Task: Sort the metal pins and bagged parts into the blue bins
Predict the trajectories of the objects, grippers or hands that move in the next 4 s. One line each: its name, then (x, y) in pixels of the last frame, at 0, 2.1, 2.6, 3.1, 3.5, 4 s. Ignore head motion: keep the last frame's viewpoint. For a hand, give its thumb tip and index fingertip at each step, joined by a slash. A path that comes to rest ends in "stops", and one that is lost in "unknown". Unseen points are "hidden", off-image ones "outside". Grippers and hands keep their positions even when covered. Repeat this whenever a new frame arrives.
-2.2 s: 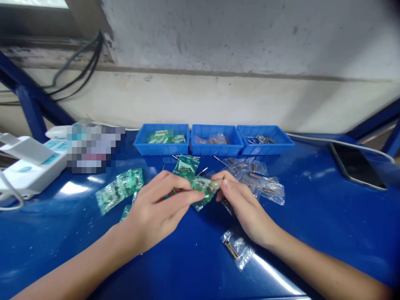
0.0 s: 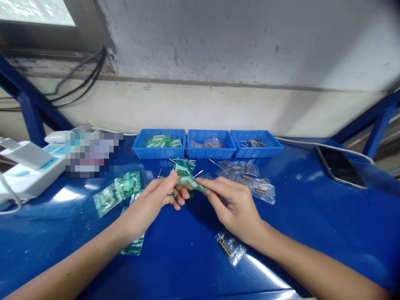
green bag of metal pins: (134, 244) (119, 234) (218, 194) (211, 186) (206, 181) (210, 182)
left hand: (181, 176)/(192, 193) (132, 231)/(121, 205) (202, 189)/(215, 191) (187, 176)/(198, 190) (197, 194)/(198, 194) (200, 200)/(208, 203)
right hand: (210, 190)/(196, 183) (208, 260)/(184, 238) (222, 179)/(219, 188) (223, 190)/(218, 187) (217, 190)/(212, 187) (218, 189)/(216, 187)

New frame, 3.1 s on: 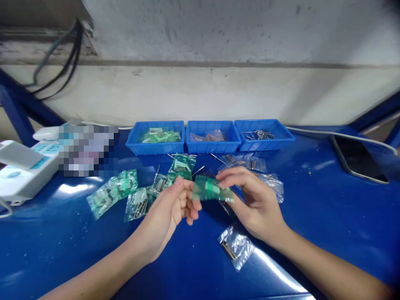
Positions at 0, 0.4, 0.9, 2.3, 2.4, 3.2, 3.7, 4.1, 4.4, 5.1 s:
green bag of metal pins: (211, 190) (207, 184) (211, 185) (209, 190) (209, 191) (213, 202) (207, 204) (207, 199) (204, 198) (212, 189)
left hand: (184, 178)/(198, 193) (196, 197)/(197, 197) (199, 203)/(209, 206) (200, 196)/(200, 194) (200, 196)/(200, 198) (201, 196)/(196, 196) (198, 189)/(205, 182) (193, 202)/(198, 200) (189, 199)/(196, 199) (194, 203)/(211, 205)
right hand: (226, 193)/(220, 191) (219, 194)/(213, 189) (220, 192)/(217, 190) (227, 199)/(209, 199) (227, 201)/(210, 203) (217, 196)/(215, 173) (230, 203)/(211, 200) (219, 213)/(205, 185) (215, 214)/(203, 187) (221, 195)/(213, 196)

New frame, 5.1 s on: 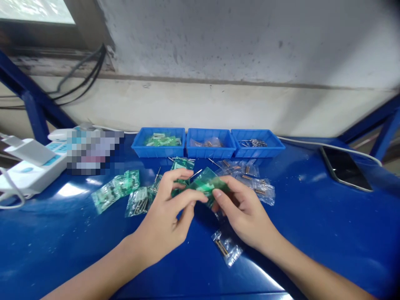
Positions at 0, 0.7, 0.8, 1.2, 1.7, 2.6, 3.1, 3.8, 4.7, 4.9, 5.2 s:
green bag of metal pins: (208, 185) (199, 198) (199, 198) (199, 195) (155, 138) (153, 137) (153, 137) (153, 137) hidden hidden hidden
green bag of metal pins: (161, 182) (161, 182) (161, 182) (161, 182) (161, 182) (161, 182) (156, 168) (198, 177) (187, 221) (187, 223) (198, 217)
left hand: (192, 198)/(206, 200) (194, 196)/(195, 207) (193, 195)/(194, 205) (194, 194)/(185, 212) (151, 145)/(147, 136) (162, 172)/(165, 168) (154, 163)/(150, 168) (180, 178)/(180, 186) (205, 208)/(201, 213) (201, 210)/(197, 213) (188, 209)/(197, 212)
right hand: (215, 191)/(208, 192) (220, 208)/(202, 198) (217, 210)/(201, 202) (214, 215)/(199, 203) (240, 208)/(233, 225) (233, 205)/(212, 211) (235, 208)/(212, 216) (216, 202)/(196, 201) (196, 227)/(177, 194) (195, 226)/(179, 198) (199, 224)/(181, 203)

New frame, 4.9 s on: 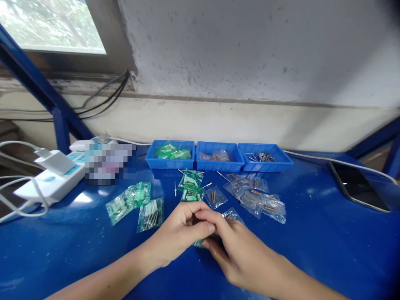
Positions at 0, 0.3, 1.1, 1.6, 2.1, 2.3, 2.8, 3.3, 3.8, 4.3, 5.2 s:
green bag of metal pins: (202, 239) (213, 234) (218, 210) (220, 196) (216, 213) (216, 206) (213, 207) (213, 203) (223, 215) (215, 215) (214, 208)
left hand: (216, 226)/(212, 229) (201, 224)/(211, 228) (204, 216)/(208, 228) (193, 231)/(198, 242) (207, 205)/(201, 216) (205, 212)/(206, 213) (197, 198)/(210, 218) (202, 201)/(200, 209) (200, 220)/(213, 228) (197, 189)/(209, 204) (198, 197)/(207, 202)
right hand: (209, 242)/(193, 213) (213, 240)/(195, 217) (226, 209)/(221, 223) (235, 202)/(227, 202) (236, 218)/(220, 215) (229, 211)/(219, 209) (226, 219)/(214, 209) (220, 240)/(207, 234) (237, 202)/(227, 226) (229, 223)/(213, 210) (231, 216)/(217, 202)

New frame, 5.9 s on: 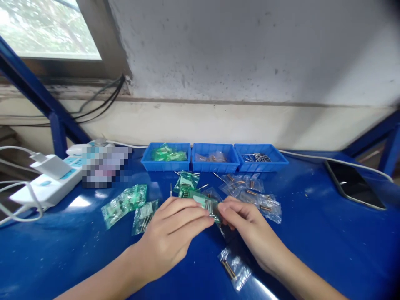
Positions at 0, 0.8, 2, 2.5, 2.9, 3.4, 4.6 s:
green bag of metal pins: (208, 207) (195, 201) (163, 153) hidden hidden hidden hidden
green bag of metal pins: (144, 217) hidden (151, 230) (148, 228) (206, 221) (204, 231) (209, 208)
left hand: (193, 224)/(215, 222) (188, 191)/(190, 185) (164, 228)/(166, 212) (163, 223)/(162, 206) (208, 193)/(205, 192) (203, 199)/(199, 194) (199, 195)/(197, 193)
right hand: (219, 203)/(224, 227) (227, 216)/(212, 202) (220, 212)/(210, 213) (216, 197)/(207, 198) (207, 206)/(207, 208) (206, 210)/(201, 200) (207, 207)/(210, 207)

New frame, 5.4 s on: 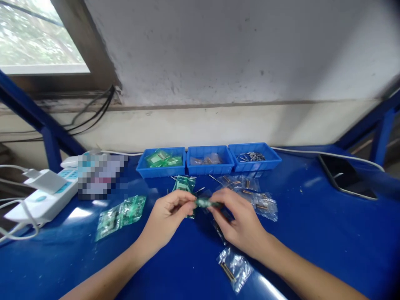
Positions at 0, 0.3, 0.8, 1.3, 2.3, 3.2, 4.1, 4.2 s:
green bag of metal pins: (206, 203) (204, 214) (200, 206) (206, 217) (206, 208) (203, 220) (194, 225) (200, 213)
left hand: (196, 204)/(195, 202) (190, 205)/(195, 204) (191, 212)/(193, 204) (194, 218)/(197, 222) (196, 215)/(201, 214) (193, 217)/(196, 222) (184, 214)/(191, 215) (188, 211)/(192, 215)
right hand: (215, 208)/(210, 208) (220, 214)/(207, 219) (217, 214)/(214, 195) (204, 214)/(203, 209) (210, 213)/(204, 206) (208, 225)/(195, 220) (196, 222)/(198, 223) (204, 215)/(205, 216)

